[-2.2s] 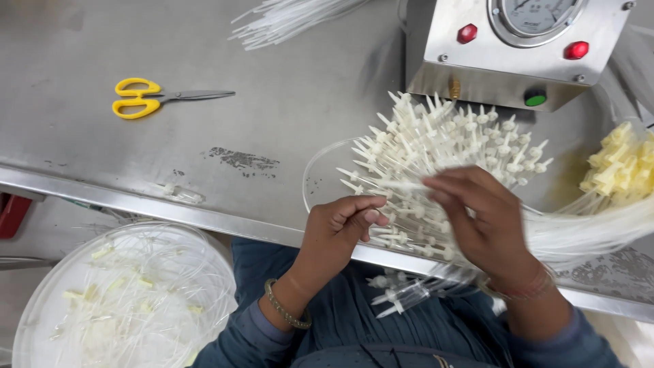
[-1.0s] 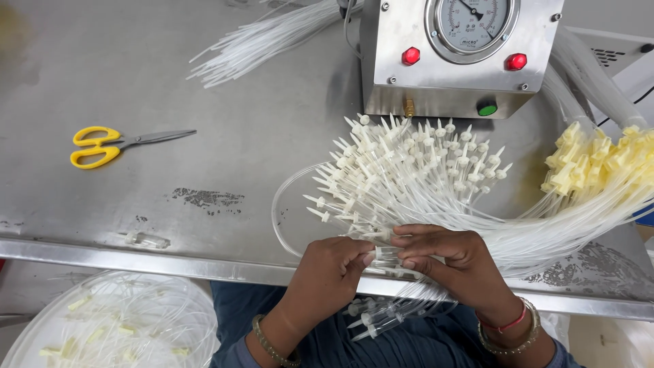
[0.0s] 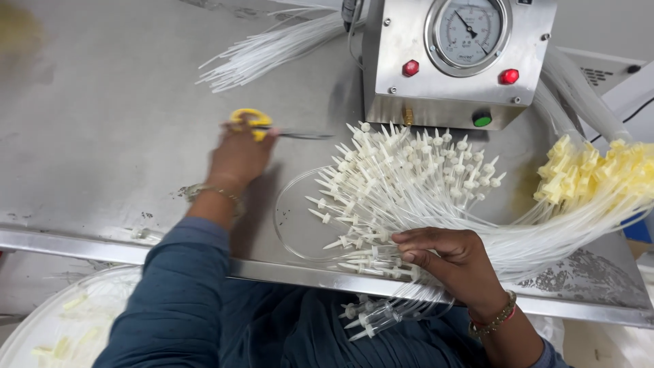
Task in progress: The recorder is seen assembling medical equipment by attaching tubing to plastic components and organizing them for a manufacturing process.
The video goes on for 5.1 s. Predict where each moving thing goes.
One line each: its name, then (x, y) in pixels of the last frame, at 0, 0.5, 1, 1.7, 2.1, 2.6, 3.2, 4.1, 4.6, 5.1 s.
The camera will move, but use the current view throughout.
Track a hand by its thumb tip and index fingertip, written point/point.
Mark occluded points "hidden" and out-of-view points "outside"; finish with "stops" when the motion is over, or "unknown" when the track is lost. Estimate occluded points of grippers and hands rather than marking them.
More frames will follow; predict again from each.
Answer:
yellow-handled scissors: (268, 130) (326, 137) stops
IV tube with white-spiked drip chamber: hidden hidden hidden (410, 318) (324, 197) (399, 225) (378, 224) (388, 262) (388, 264) (381, 255)
left hand: (275, 133)/(241, 117) (354, 275)/(351, 251) (364, 253)/(365, 248) (327, 227)/(332, 222) (369, 270)/(375, 265) (356, 237)/(364, 226) (344, 239)/(354, 223) (373, 259)/(373, 255) (374, 262)/(374, 257) (368, 255)/(371, 249)
right hand: (410, 258)/(403, 250) (414, 259)/(408, 251) (429, 255)/(420, 242) (411, 295)/(391, 271) (352, 223)/(329, 197) (424, 225)/(407, 213) (429, 228)/(415, 215) (406, 268)/(396, 259) (406, 269)/(396, 261) (438, 253)/(431, 245)

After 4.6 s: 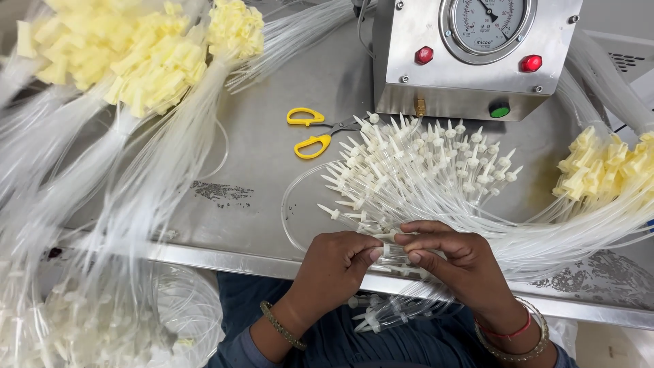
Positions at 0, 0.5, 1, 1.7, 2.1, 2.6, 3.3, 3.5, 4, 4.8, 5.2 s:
IV tube with white-spiked drip chamber: hidden hidden hidden (410, 240) (402, 239) (394, 230) (401, 249) (404, 248) (407, 235) hidden hidden
IV tube with white-spiked drip chamber: hidden hidden hidden hidden hidden hidden hidden hidden hidden (367, 231) (414, 252)
left hand: (381, 251)/(381, 247) (374, 245)/(377, 239) (360, 257)/(355, 251) (367, 254)/(369, 250) (361, 247)/(380, 231) (355, 241)/(371, 225) (388, 252)/(387, 244) (389, 249)/(386, 244) (386, 245)/(385, 238) (390, 290)/(392, 279) (372, 255)/(390, 247)
right hand: (414, 259)/(403, 251) (447, 243)/(440, 235) (365, 206)/(350, 188) (425, 255)/(410, 239) (430, 246)/(410, 230) (431, 238)/(427, 218) (424, 244)/(415, 234) (424, 245)/(414, 235) (448, 228)/(438, 220) (380, 247)/(366, 231) (438, 262)/(417, 247)

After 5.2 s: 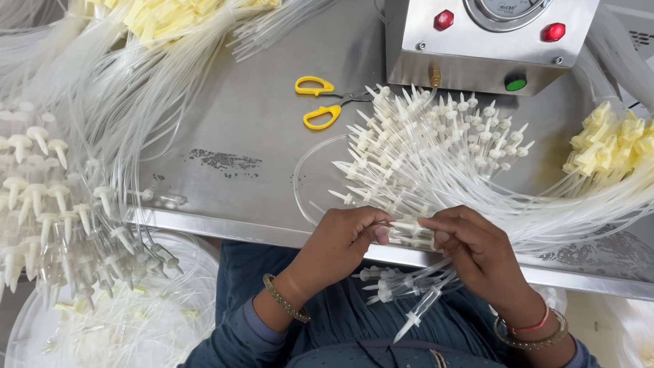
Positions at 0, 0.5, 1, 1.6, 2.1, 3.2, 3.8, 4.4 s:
IV tube with white-spiked drip chamber: hidden hidden hidden hidden hidden hidden (424, 209) (410, 200)
left hand: (374, 229)/(392, 220) (377, 230)/(390, 222) (377, 243)/(395, 226) (393, 243)/(397, 227) (391, 241)/(397, 226) (393, 256)/(401, 253) (379, 221)/(393, 204) (371, 214)/(383, 198)
right hand: (441, 236)/(420, 220) (426, 239)/(415, 214) (440, 230)/(430, 217) (438, 242)/(434, 230) (436, 242)/(431, 231) (386, 188)/(371, 170) (450, 213)/(440, 198) (452, 212)/(448, 192)

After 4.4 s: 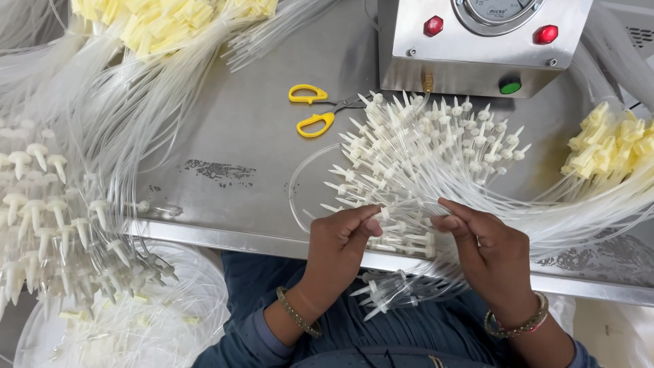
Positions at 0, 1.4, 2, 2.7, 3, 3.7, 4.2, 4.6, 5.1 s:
IV tube with white-spiked drip chamber: (407, 210) (410, 245) (411, 245) (409, 234) hidden hidden hidden hidden hidden
IV tube with white-spiked drip chamber: hidden hidden hidden hidden (424, 221) (407, 184) (411, 227) (412, 225) (409, 219)
left hand: (370, 224)/(381, 208) (388, 249)/(390, 237) (390, 249)/(390, 239) (383, 238)/(383, 229) (368, 228)/(374, 222) (388, 244)/(398, 236) (379, 231)/(390, 217) (379, 231)/(391, 219) (370, 231)/(386, 216)
right hand: (448, 220)/(444, 201) (436, 249)/(429, 237) (439, 249)/(430, 237) (469, 244)/(457, 230) (449, 230)/(442, 219) (423, 197)/(406, 178) (442, 226)/(427, 212) (439, 222)/(425, 207) (451, 219)/(443, 206)

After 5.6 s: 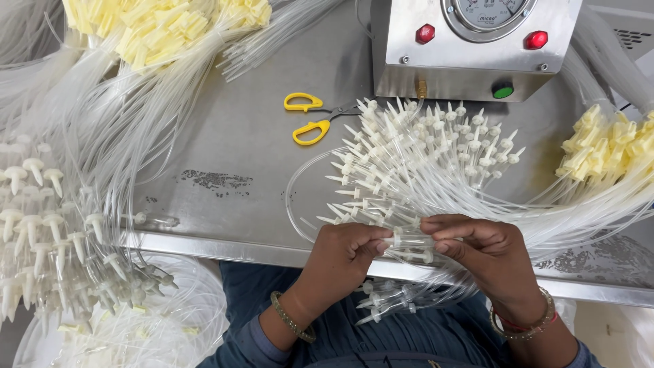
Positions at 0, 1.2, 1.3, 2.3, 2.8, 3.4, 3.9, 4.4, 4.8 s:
IV tube with white-spiked drip chamber: hidden hidden hidden (397, 230) (399, 226) (396, 234) (395, 223) (408, 238) (409, 240)
left hand: (387, 242)/(391, 232) (387, 242)/(389, 233) (381, 237)/(386, 229) (377, 261)/(385, 260) (356, 230)/(364, 215) (373, 241)/(381, 227) (361, 232)/(371, 221) (388, 242)/(391, 232) (389, 245)/(392, 233)
right hand: (442, 246)/(437, 237) (444, 243)/(439, 234) (453, 238)/(446, 227) (403, 254)/(392, 243) (419, 233)/(407, 216) (418, 235)/(404, 220) (436, 223)/(426, 213) (431, 251)/(427, 242) (431, 247)/(426, 240)

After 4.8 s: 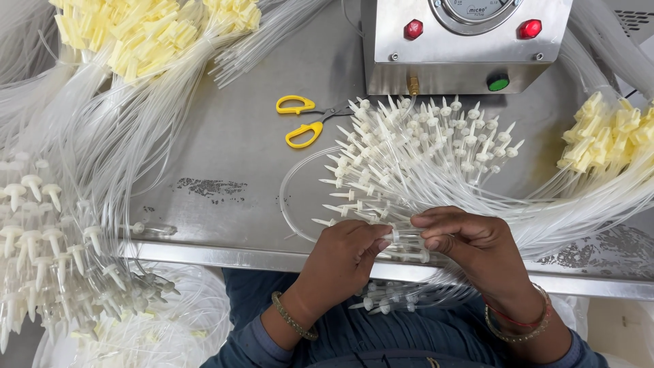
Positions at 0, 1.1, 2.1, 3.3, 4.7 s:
IV tube with white-spiked drip chamber: hidden hidden (369, 224) (394, 227) (399, 245)
left hand: (387, 243)/(390, 231) (384, 245)/(388, 232) (362, 298)/(373, 297) (353, 235)/(366, 223) (375, 248)/(375, 242)
right hand: (431, 244)/(426, 237) (429, 243)/(424, 236) (378, 241)/(366, 225) (436, 229)/(425, 216) (433, 259)/(425, 247)

